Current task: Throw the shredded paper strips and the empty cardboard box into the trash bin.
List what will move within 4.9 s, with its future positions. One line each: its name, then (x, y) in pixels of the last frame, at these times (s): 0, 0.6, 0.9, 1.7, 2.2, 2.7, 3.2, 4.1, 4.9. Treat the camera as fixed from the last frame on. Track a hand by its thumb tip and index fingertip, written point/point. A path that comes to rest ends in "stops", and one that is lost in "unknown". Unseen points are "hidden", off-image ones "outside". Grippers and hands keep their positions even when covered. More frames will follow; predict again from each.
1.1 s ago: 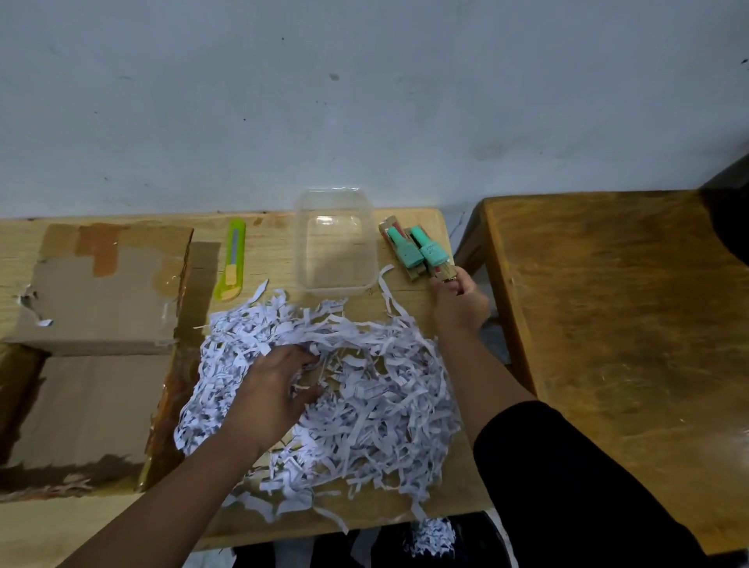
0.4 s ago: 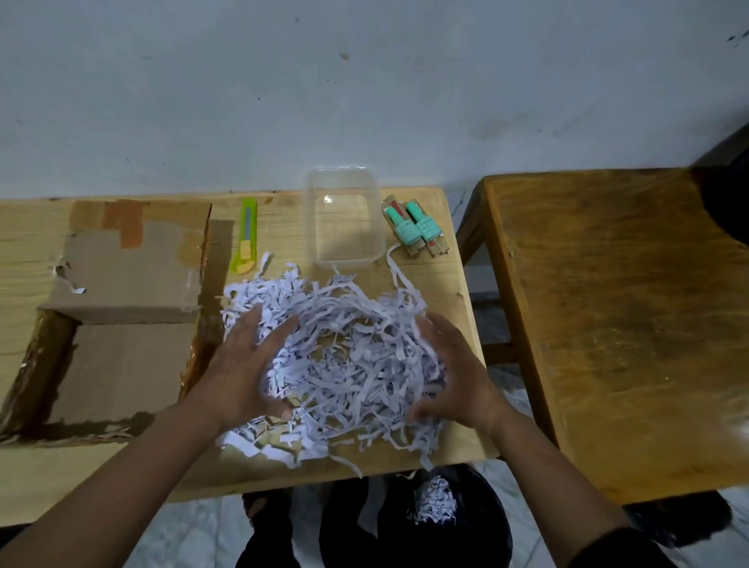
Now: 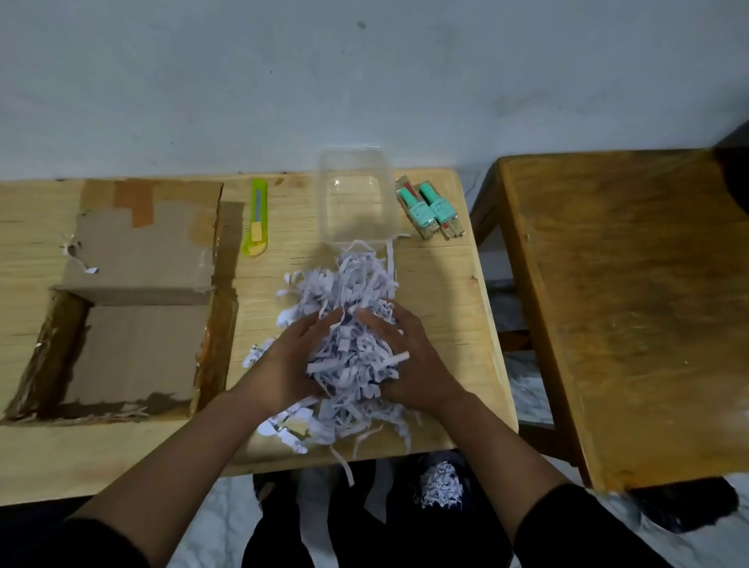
shredded white paper strips: (349, 349) (370, 344) (422, 384) outside (477, 558) (446, 548) stops
open cardboard box: (138, 305) (138, 305) (138, 305) (138, 305) (138, 305) (138, 305) (138, 305) (150, 305) (452, 281)
left hand: (332, 390)/(336, 302) (355, 362)/(368, 314) (379, 410)/(416, 356) outside/(518, 561) (489, 552)/(495, 516) outside (360, 489)/(347, 419) (77, 414)/(19, 358) (315, 417)/(274, 293)
right hand: (356, 379)/(364, 307) (376, 371)/(383, 318) (428, 461)/(440, 382) outside outside/(529, 567) outside (475, 544)/(529, 463) (145, 413)/(216, 354) (443, 477)/(586, 440)

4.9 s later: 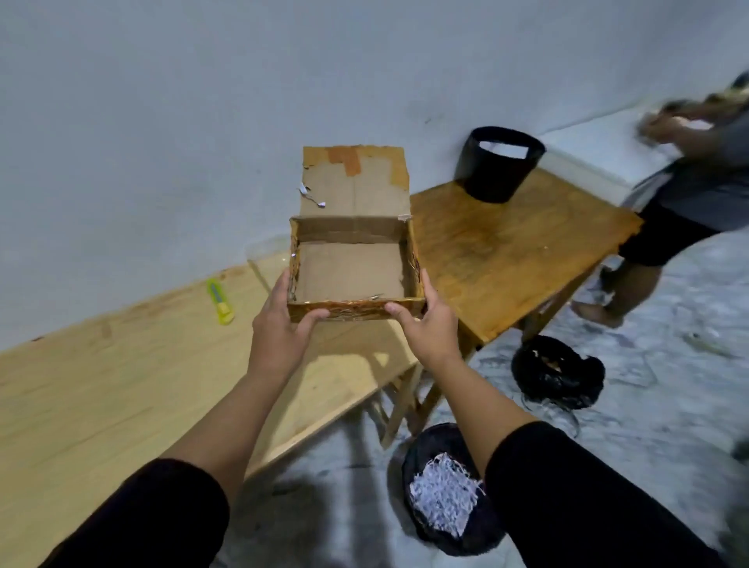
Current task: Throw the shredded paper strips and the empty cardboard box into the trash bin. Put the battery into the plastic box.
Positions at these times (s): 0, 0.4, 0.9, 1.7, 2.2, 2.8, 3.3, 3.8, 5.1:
open cardboard box: (355, 240) (557, 300) (544, 428) (475, 478) (475, 478) hidden hidden hidden hidden
teal battery pack: (335, 253) (335, 253) (335, 253) (335, 253) (335, 253) (335, 253) (335, 253) (332, 252) (291, 258)
left hand: (327, 307)/(286, 267) (510, 345)/(488, 293) (504, 445)/(494, 402) (522, 391)/(512, 380) (487, 244)/(465, 228) (314, 232)/(291, 218) (293, 278)/(258, 263) (292, 264)/(276, 264) unknown
right hand: (387, 300)/(426, 265) (570, 367)/(622, 355) (544, 482)/(586, 491) (554, 430)/(569, 428) (538, 258)/(559, 228) (369, 216)/(380, 188) (328, 258)/(335, 235) (327, 264)/(338, 240) (298, 261)/(298, 253)

